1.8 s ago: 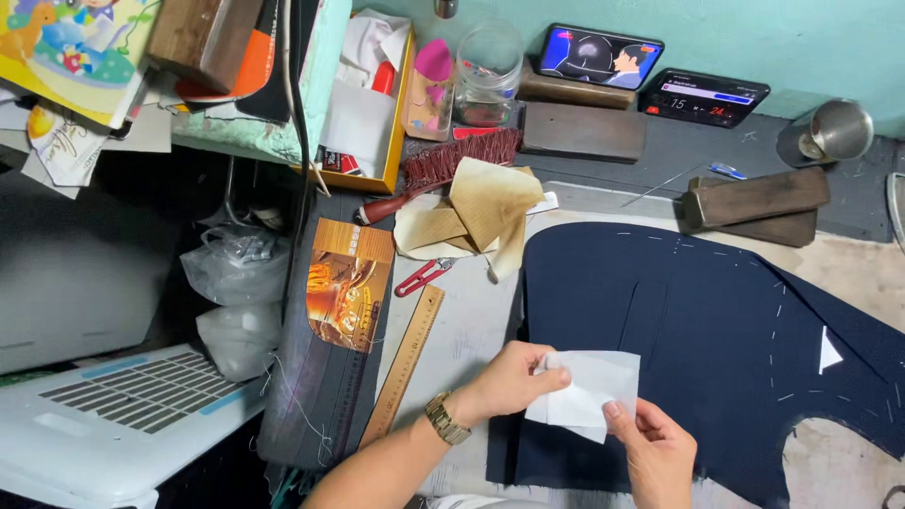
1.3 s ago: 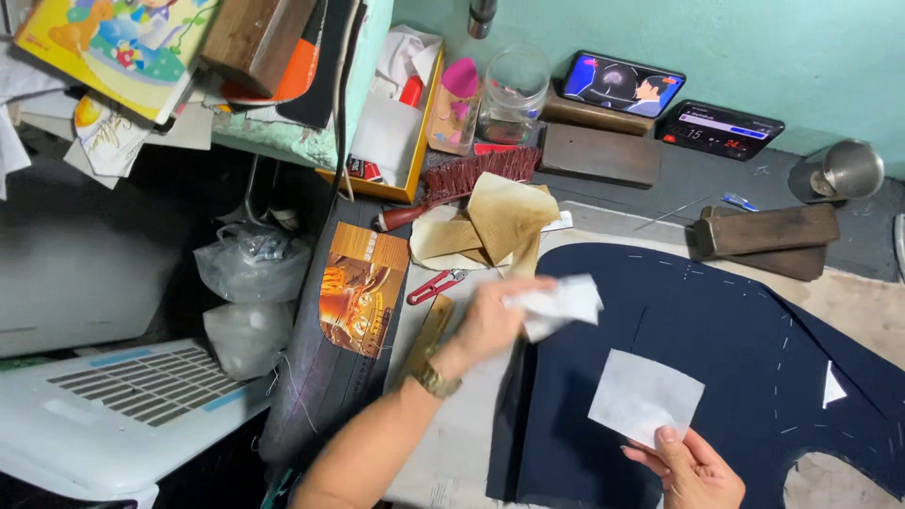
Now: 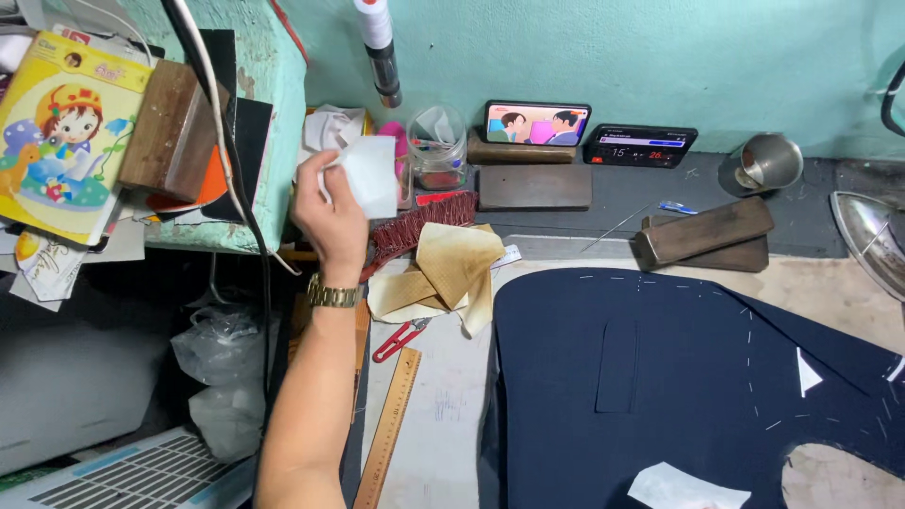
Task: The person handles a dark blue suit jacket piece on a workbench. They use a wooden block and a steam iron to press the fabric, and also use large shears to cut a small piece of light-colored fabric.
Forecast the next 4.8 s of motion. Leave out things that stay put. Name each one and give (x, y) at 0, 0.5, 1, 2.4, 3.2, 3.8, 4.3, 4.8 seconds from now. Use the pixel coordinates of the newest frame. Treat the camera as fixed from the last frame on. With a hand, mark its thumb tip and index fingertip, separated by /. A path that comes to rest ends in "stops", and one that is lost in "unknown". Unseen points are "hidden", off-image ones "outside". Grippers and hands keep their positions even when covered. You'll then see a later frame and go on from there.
white interfacing square: hidden hidden (684, 503) outside outside (641, 496) (637, 485) (634, 499)
left hand: (327, 169)/(332, 152) (498, 118)/(476, 146) (462, 141)/(474, 146) outside outside (608, 496)/(614, 498) (622, 504)/outside (610, 504)/(614, 491)

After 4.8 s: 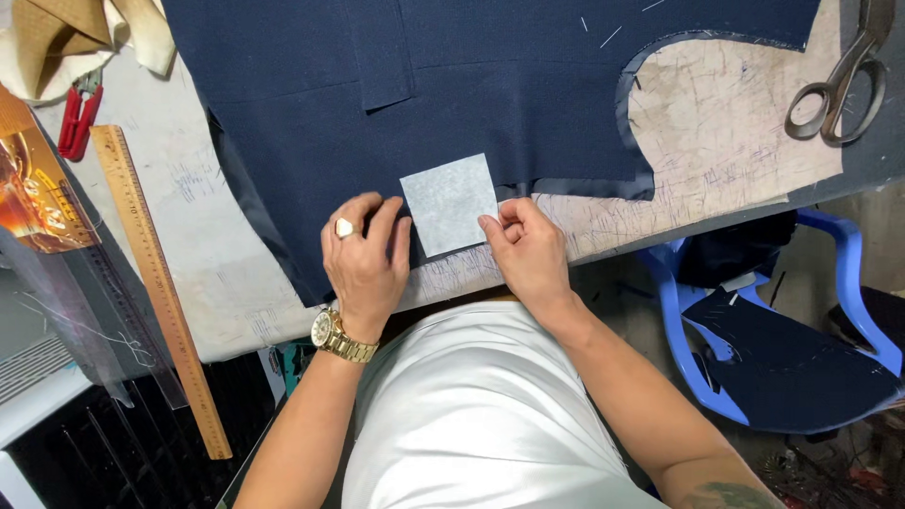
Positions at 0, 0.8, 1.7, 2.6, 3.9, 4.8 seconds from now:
large tailor's shears: (848, 73) (870, 49) (825, 108) (598, 259) (651, 182) (513, 326)
left hand: (403, 217)/(399, 201) (439, 243)/(431, 207) (442, 243)/(432, 204) (445, 235)/(438, 202) (441, 238)/(432, 205) (439, 240)/(430, 204)
right hand: (485, 218)/(498, 226) (867, 98)/(886, 78) (795, 168)/(785, 142) (644, 304)/(630, 294) (693, 212)/(720, 193) (515, 390)/(508, 361)

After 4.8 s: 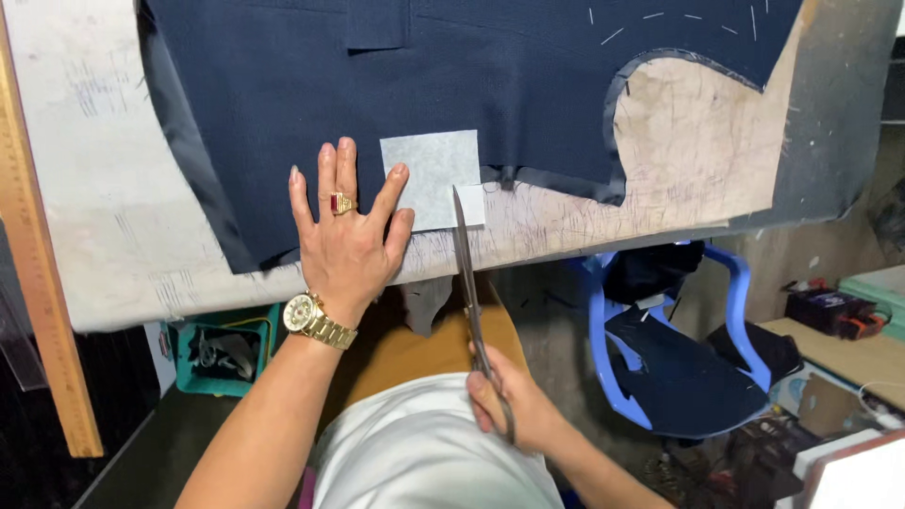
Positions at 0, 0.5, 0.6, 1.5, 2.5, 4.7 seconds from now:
dark blue jacket piece: (417, 78) (417, 78) (417, 78) (466, 19) (433, 29) outside
white interfacing square: (433, 180) (430, 182) (430, 183) (447, 168) (444, 179) (430, 183)
large tailor's shears: (474, 311) (454, 309) (473, 321) (739, 149) stops
left hand: (408, 208)/(406, 164) (406, 212)/(403, 169) (404, 212)/(401, 168) (360, 238)/(348, 217) (341, 164)/(321, 162) outside
right hand: (468, 380)/(459, 350) (432, 374)/(431, 369) (451, 384)/(443, 365) (499, 253)/(496, 244) (442, 243)/(448, 238) outside

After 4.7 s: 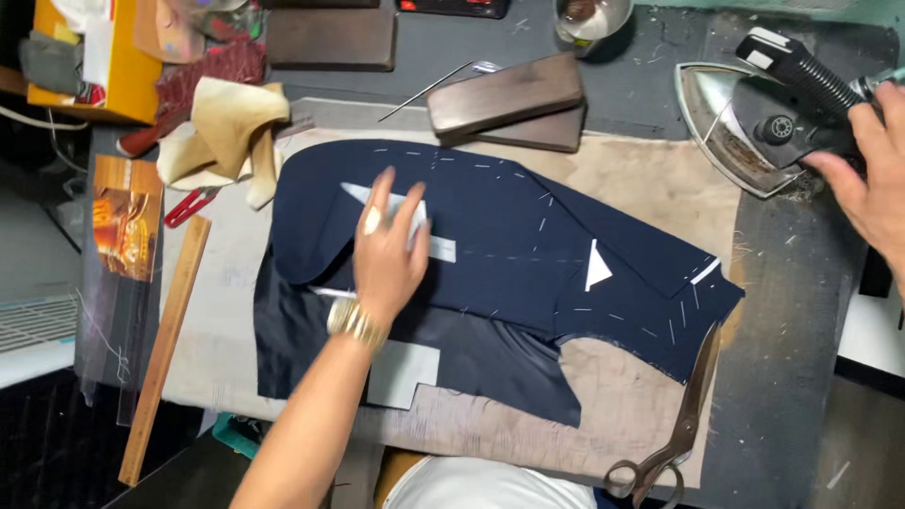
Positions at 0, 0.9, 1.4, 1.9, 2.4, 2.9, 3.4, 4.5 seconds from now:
dark blue jacket piece: (474, 276) (430, 289) stops
steam iron: (771, 120) (758, 122) (766, 114) (551, 247) (328, 385) (340, 451) (284, 387) (341, 384)
dark wooden block: (505, 96) (411, 80) (386, 98) stops
dark wooden block: (530, 131) (530, 131) (536, 117) (189, 292) (172, 344) (170, 343) (162, 346) (176, 340)
left hand: (420, 220)/(421, 188) (408, 108)/(416, 58) (523, 147)/(543, 91) (213, 320)/(171, 279) (202, 361)/(150, 343) (200, 358)/(149, 341) (192, 361)/(138, 346) (203, 355)/(157, 338)
right hand: (810, 155)/(852, 113) (775, 125)/(799, 112) (766, 86)/(792, 71) unknown

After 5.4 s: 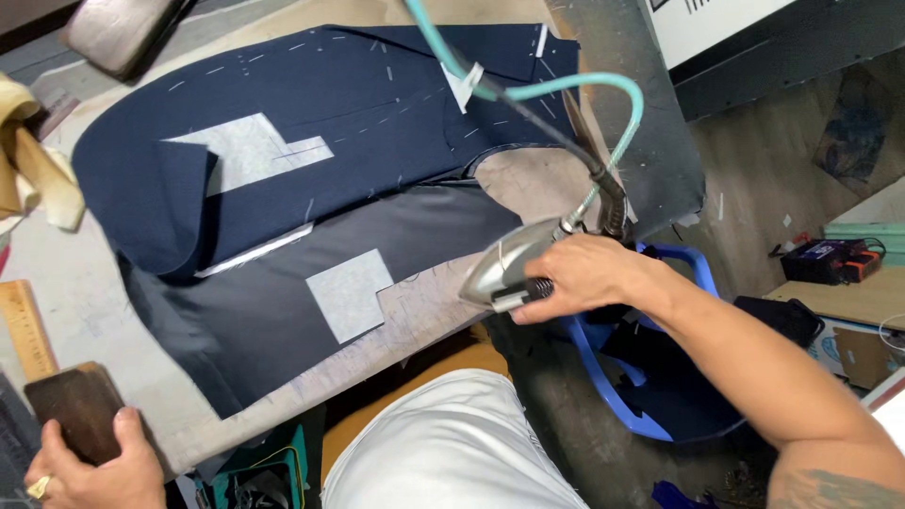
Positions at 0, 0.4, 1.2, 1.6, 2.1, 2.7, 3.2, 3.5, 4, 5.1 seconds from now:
steam iron: (526, 266) (406, 293) (408, 375) (276, 313) (291, 296) (286, 311) (295, 316) (270, 352) (328, 361) (349, 274)
dark wooden block: (78, 410) (70, 418) (70, 422) (68, 426) (66, 426) (82, 415) (89, 403) (84, 399) (80, 399) (94, 397)
wooden ruler: (31, 339) (31, 339) (31, 339) (31, 339) (31, 339) (54, 472) (50, 485) (43, 505) stops
left hand: (125, 411)/(52, 423) (120, 417)/(43, 430) (123, 420)/(40, 434) (124, 420)/(38, 439) (126, 418)/(39, 438) (131, 413)/(68, 428) (118, 412)/(76, 421) (121, 411)/(80, 421) (113, 416)/(78, 426) (119, 421)/(87, 425)
right hand: (516, 316)/(547, 286) (388, 312)/(430, 279) (398, 427)/(435, 383) (243, 346)/(306, 303) (271, 330)/(324, 288) (257, 344)/(303, 297) (244, 332)/(291, 293) (240, 390)/(275, 343) (314, 400)/(346, 352) (326, 290)/(362, 259)

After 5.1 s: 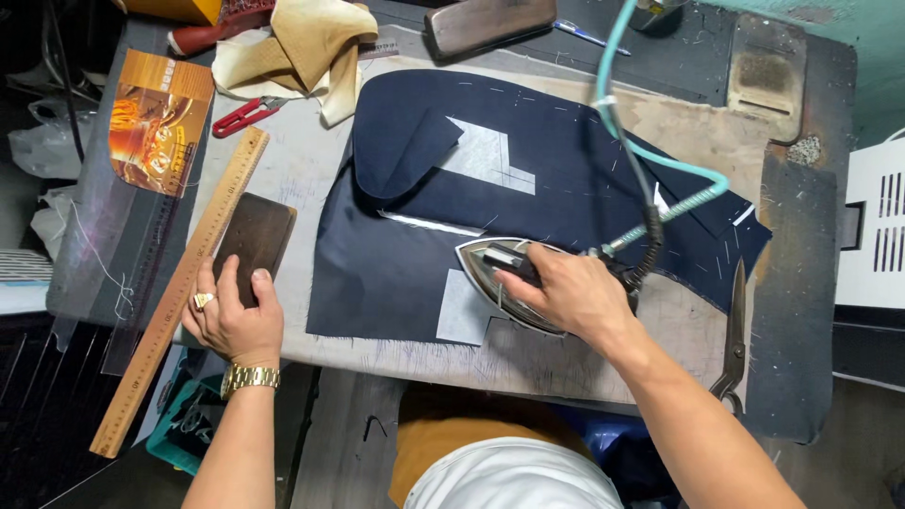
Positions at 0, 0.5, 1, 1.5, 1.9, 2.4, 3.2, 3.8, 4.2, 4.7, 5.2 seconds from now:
steam iron: (523, 283) (456, 273) (451, 311) (462, 353) (416, 301) (524, 293) (475, 284) (486, 289) (520, 293) (449, 285) (449, 321)
right hand: (502, 282)/(537, 279) (425, 277)/(463, 264) (422, 332)/(457, 318) (432, 395)/(465, 369) (376, 308)/(414, 295) (500, 285)/(538, 283) (445, 293)/(483, 284) (460, 294)/(497, 286) (499, 293)/(538, 290) (423, 302)/(460, 283) (415, 354)/(449, 331)

